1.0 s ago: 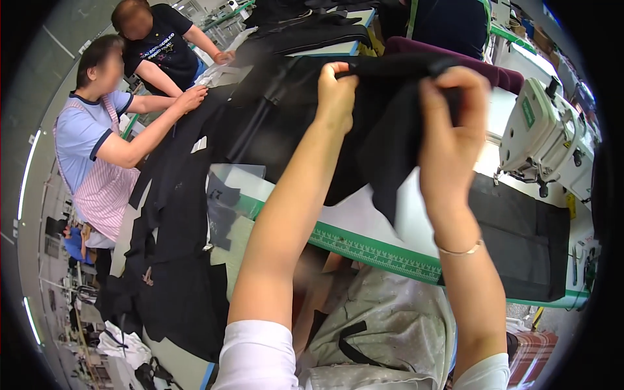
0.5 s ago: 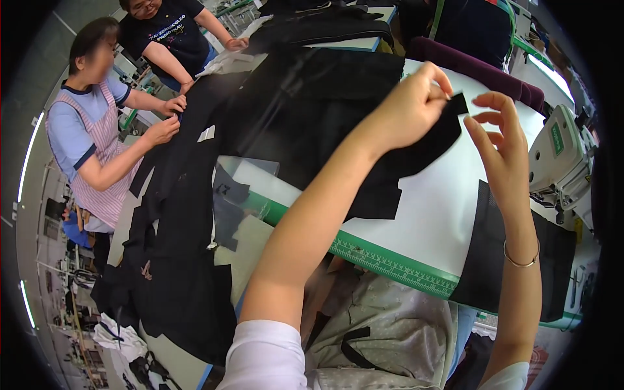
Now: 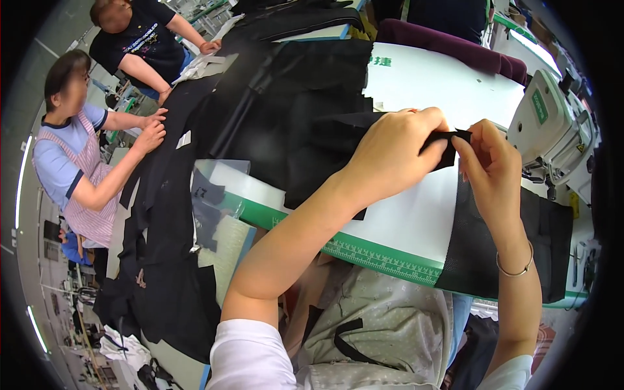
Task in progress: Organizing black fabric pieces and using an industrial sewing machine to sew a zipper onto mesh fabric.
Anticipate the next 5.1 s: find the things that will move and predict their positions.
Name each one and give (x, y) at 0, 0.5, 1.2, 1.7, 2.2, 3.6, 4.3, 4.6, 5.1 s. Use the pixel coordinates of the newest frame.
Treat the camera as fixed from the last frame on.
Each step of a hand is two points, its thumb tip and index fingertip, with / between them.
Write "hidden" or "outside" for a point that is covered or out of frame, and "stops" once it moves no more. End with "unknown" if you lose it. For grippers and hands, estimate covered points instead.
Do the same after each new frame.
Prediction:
black fabric piece: (356, 161) (413, 188) (332, 242) (401, 237) (402, 238) (425, 232) (421, 230) (437, 222) (414, 234)
left hand: (437, 144)/(436, 132) (445, 205)/(448, 198) (315, 165)/(300, 170) (455, 209)/(461, 204) (448, 206)/(454, 202) (463, 196)/(466, 189) (463, 196)/(460, 189) (452, 163)/(457, 157) (461, 191)/(456, 183)
right hand: (453, 144)/(469, 150) (479, 239)/(485, 218) (464, 253)/(468, 215) (465, 262)/(473, 223) (471, 247)/(479, 206) stops

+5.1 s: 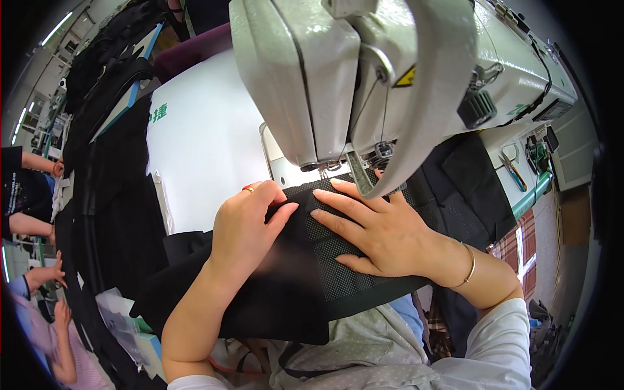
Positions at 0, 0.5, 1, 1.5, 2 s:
left hand: (292, 205)/(277, 202) (288, 206)/(279, 206) (282, 212)/(289, 213) (280, 210)/(276, 202) (285, 201)/(267, 194)

